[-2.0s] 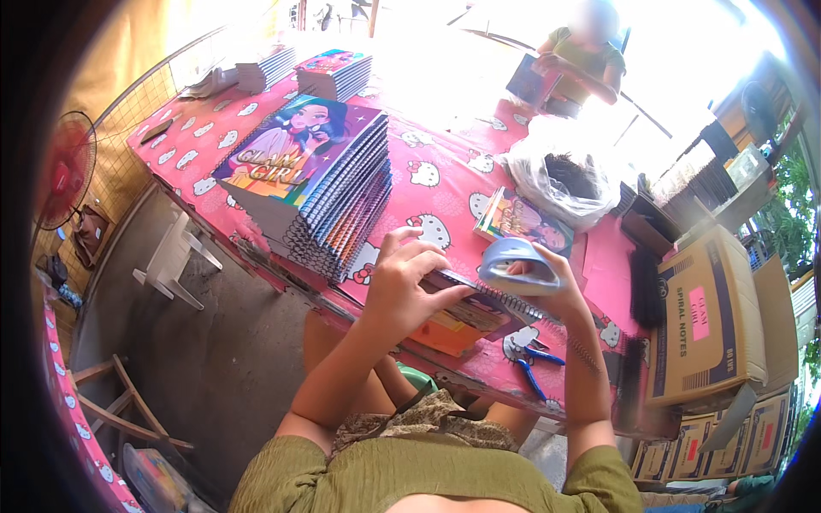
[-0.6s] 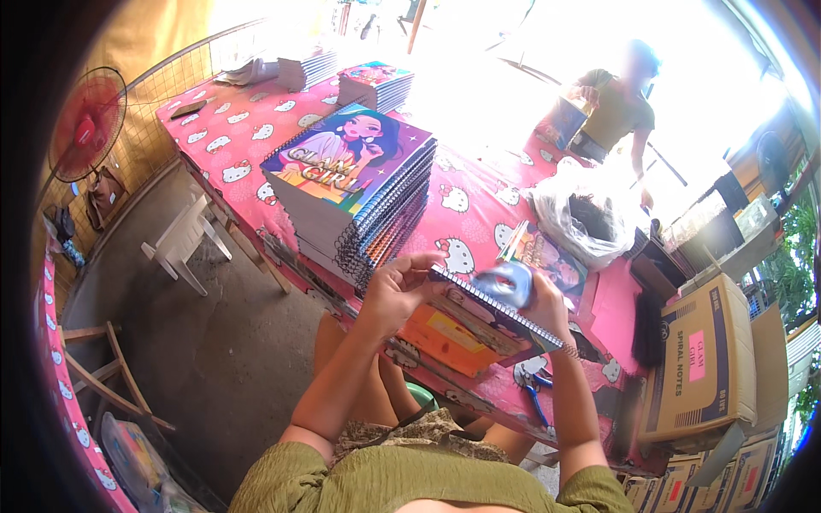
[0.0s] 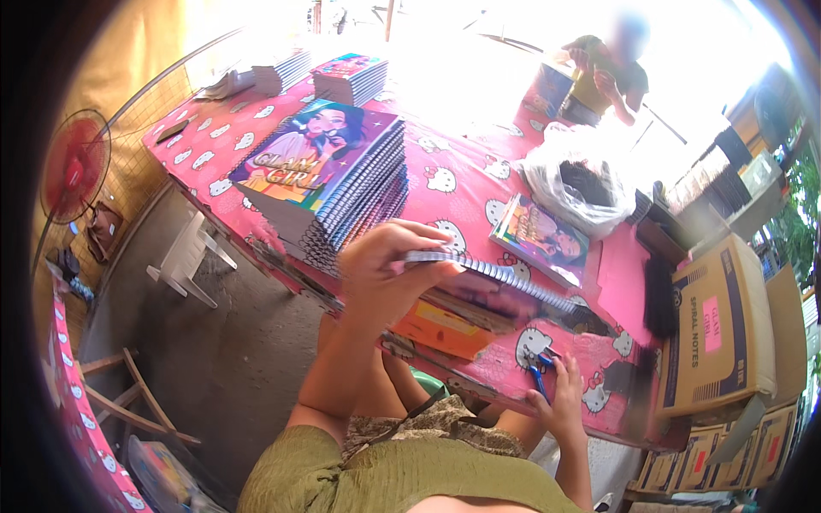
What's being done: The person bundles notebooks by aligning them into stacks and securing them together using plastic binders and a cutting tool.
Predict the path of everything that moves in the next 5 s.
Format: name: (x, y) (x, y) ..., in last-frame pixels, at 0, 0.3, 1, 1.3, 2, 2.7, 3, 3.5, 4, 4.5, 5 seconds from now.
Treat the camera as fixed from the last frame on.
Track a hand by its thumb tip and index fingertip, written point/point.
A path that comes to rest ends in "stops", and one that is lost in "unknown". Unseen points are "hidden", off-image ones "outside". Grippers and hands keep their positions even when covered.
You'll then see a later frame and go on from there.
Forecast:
blue-handled cutting pliers: (540, 369) (534, 372) (499, 382) (548, 369) stops
Glam Girl notebook: (488, 290) (457, 276) (464, 279) (453, 282) (319, 156) (317, 149) stops
Glam Girl notebook: (545, 237) (545, 237) (545, 237) (545, 237) (545, 237) (551, 244) (587, 254) (480, 294) (478, 298) (466, 284) (467, 286)
black spiral coil: hidden hidden hidden hidden hidden hidden hidden hidden hidden (602, 335) (564, 327)
left hand: (451, 270)/(430, 250) (477, 346)/(475, 336) (471, 349)/(479, 339) (483, 346)/(489, 334) (198, 180)/(243, 155) (339, 351)/(331, 256) (469, 273)/(445, 220) (441, 276)/(430, 231) (444, 287)/(386, 216) (525, 317)/(531, 288) (528, 319)/(525, 303)
right hand: (529, 392)/(559, 360) (523, 384)/(538, 357) (513, 389)/(501, 375) (520, 351)/(535, 321) (379, 123)/(402, 116) (568, 266)/(593, 272) (598, 285)/(620, 282) (500, 333)/(512, 312) (592, 335)/(612, 319) (613, 341)/(617, 323) (547, 328)/(556, 312)

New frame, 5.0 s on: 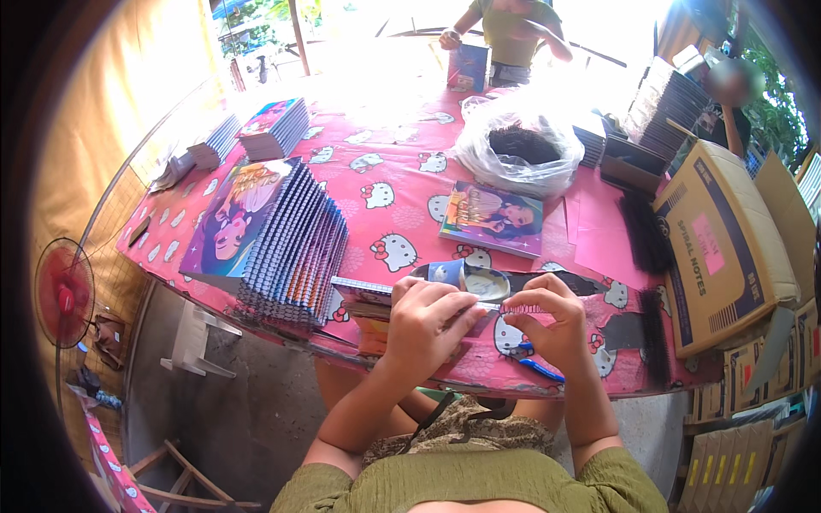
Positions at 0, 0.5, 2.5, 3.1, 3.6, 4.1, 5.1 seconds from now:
blue slipper: (462, 278) (462, 278) (407, 246) (444, 271) stops
blue-handled cutting pliers: (530, 359) (530, 359) (530, 359) (521, 347) (490, 369) (480, 374) (543, 351)
Glam Girl notebook: (404, 300) (404, 301) (420, 300) (352, 302) (404, 291) (404, 290) (236, 210)
black spiral coil: (526, 308) (496, 307) (446, 286) (379, 284) (457, 307) (459, 305) hidden
left hand: (481, 312)/(472, 298) (465, 320)/(462, 297) (370, 291)/(344, 264) (345, 322)/(309, 310) (443, 354)/(439, 343) (436, 356)/(439, 347) (181, 235)/(182, 251)
right hand: (508, 315)/(511, 296) (491, 312)/(499, 304) (436, 258)/(420, 234) (520, 358)/(525, 317) (493, 380)/(502, 346) (482, 388)/(490, 353) (538, 271)/(548, 263)

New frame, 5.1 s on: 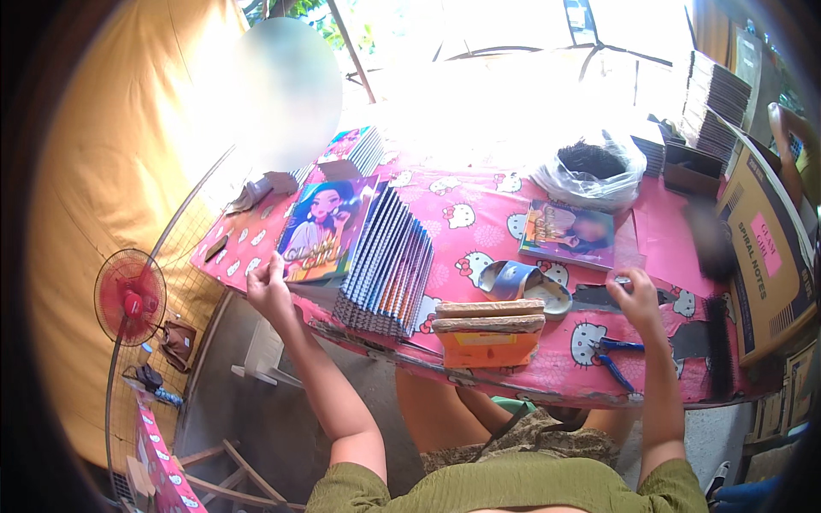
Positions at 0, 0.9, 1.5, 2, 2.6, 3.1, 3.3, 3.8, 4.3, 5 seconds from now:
blue slipper: (523, 286) (523, 286) (523, 286) (523, 286) (523, 286) (523, 286) (523, 286) (523, 286) (521, 283) (579, 289)
Glam Girl notebook: (570, 233) (518, 277) (491, 324) (484, 318) (479, 317) (483, 317) (483, 318) (485, 317) (482, 319) (496, 318)
black spiral coil: hidden hidden hidden hidden (613, 310) (600, 317) (591, 320) (583, 323) stops
left hand: (272, 249)/(273, 263) (444, 287)/(435, 267) (474, 330)/(431, 286) (554, 326)/(555, 283) (554, 321)/(551, 308) (555, 322)/(551, 298) (545, 324)/(539, 298) (540, 329)/(536, 314) (543, 335)/(538, 310) (537, 325)/(513, 302)
right hand: (613, 283)/(623, 275) (569, 301)/(578, 277) (557, 355)/(574, 308) (709, 325)/(718, 322) (612, 324)/(608, 299) (588, 325)/(587, 308) (583, 327)/(584, 308) (566, 331)/(576, 308) (551, 304)/(554, 282) (581, 304)/(576, 280)

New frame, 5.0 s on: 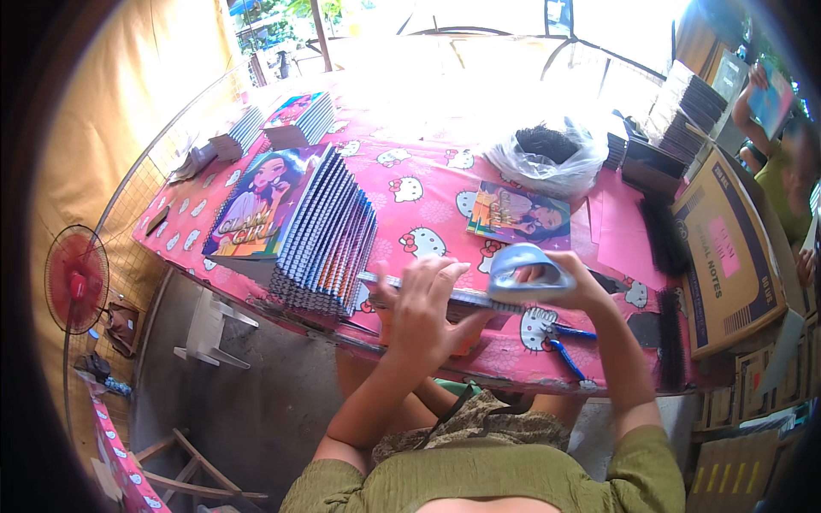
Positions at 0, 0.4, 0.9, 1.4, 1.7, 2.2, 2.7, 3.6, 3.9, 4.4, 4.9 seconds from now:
blue slipper: (529, 273) (553, 255) (529, 236) (485, 231) (432, 251) (472, 271) stops
blue-handled cutting pliers: (562, 342) (562, 342) (562, 342) (560, 338) (559, 336) (557, 332) (520, 368) (549, 343) (557, 344) stops
Glam Girl notebook: (439, 300) (436, 305) (444, 303) (436, 302) (434, 299) (373, 298) (443, 282) (475, 285) (464, 281) (265, 206) (263, 205)
black spiral coil: (532, 312) (518, 307) (507, 297) (471, 288) (462, 293) (423, 269) (491, 298) (491, 300) hidden hidden hidden
left hand: (484, 309)/(459, 285) (451, 304)/(430, 287) (436, 297)/(404, 274) (398, 283)/(366, 255) (383, 285)/(371, 262) (323, 374)/(290, 354) (467, 347)/(469, 335) (461, 339)/(460, 325) (450, 345)/(448, 328) (167, 267)/(195, 229) (164, 290)/(169, 271)
right hand: (530, 288)/(525, 263) (518, 288)/(506, 261) (486, 274)/(472, 249) (457, 269)/(436, 245) (455, 264)/(439, 242) (549, 350)/(565, 308) (519, 388)/(528, 350) (540, 355)/(553, 330) (482, 333)/(457, 311) (320, 141)/(327, 129) (402, 179)/(420, 155)

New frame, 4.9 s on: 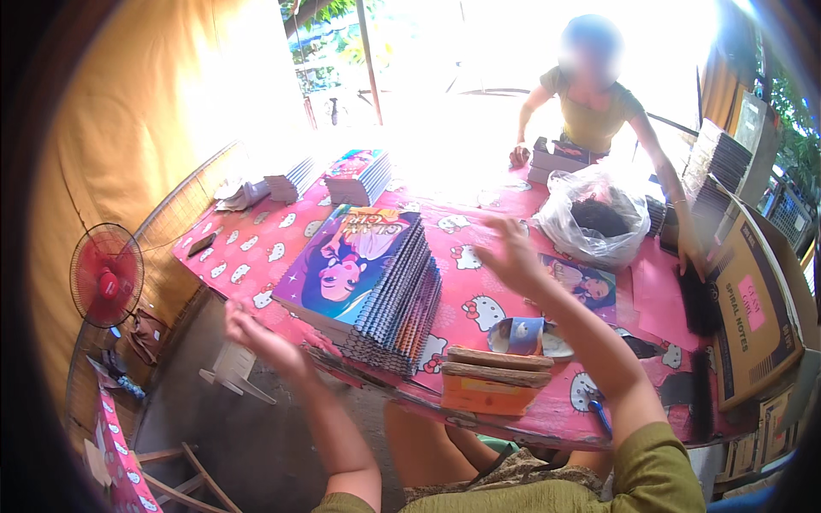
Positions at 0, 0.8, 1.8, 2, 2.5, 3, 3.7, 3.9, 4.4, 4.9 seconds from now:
Glam Girl notebook: (580, 286) (579, 289) (500, 365) (517, 365) (512, 361) (515, 362) (505, 363) (505, 363) (507, 364) (493, 368)
black spiral coil: hidden hidden hidden hidden hidden (716, 366) (605, 364) (602, 367) (591, 372) (584, 381)
left hand: (228, 319)/(233, 300) (532, 366)/(520, 341) (489, 371)/(444, 324) (499, 366)/(448, 319) (537, 386)/(558, 377) (542, 378)/(559, 370) (561, 377)/(558, 366) (561, 377)/(557, 369) (560, 373)/(556, 358) (548, 384)/(553, 370)
right hand: (479, 248)/(494, 224) (607, 307)/(623, 300) (530, 406)/(551, 359) (645, 359)/(665, 336) (708, 372)/(713, 372) (726, 356)/(729, 350) (601, 371)/(605, 355) (600, 372)/(600, 357) (589, 378)/(589, 366) (578, 353)/(570, 338)

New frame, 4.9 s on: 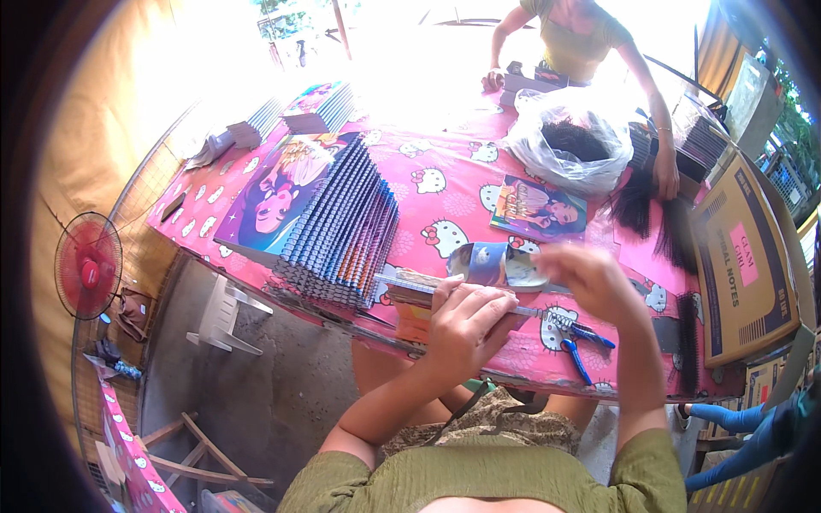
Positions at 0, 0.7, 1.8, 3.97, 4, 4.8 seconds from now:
blue slipper: (498, 265) (609, 254) (501, 246) (493, 262) stops
Glam Girl notebook: (443, 298) (463, 294) (476, 293) (237, 139) (242, 148) (271, 193)
black spiral coil: (552, 317) (561, 307) (522, 299) (178, 156) (178, 156) hidden
left hand: (510, 318)/(515, 301) (507, 309)/(489, 284) (441, 281)/(413, 253) (177, 206)/(178, 230) (190, 203)/(189, 224) (185, 263)/(166, 246)
right hand: (546, 284)/(537, 266) (568, 278)/(569, 263) (500, 264)/(491, 236) (571, 310)/(590, 290) (577, 293)/(596, 278) (557, 226)/(596, 220)

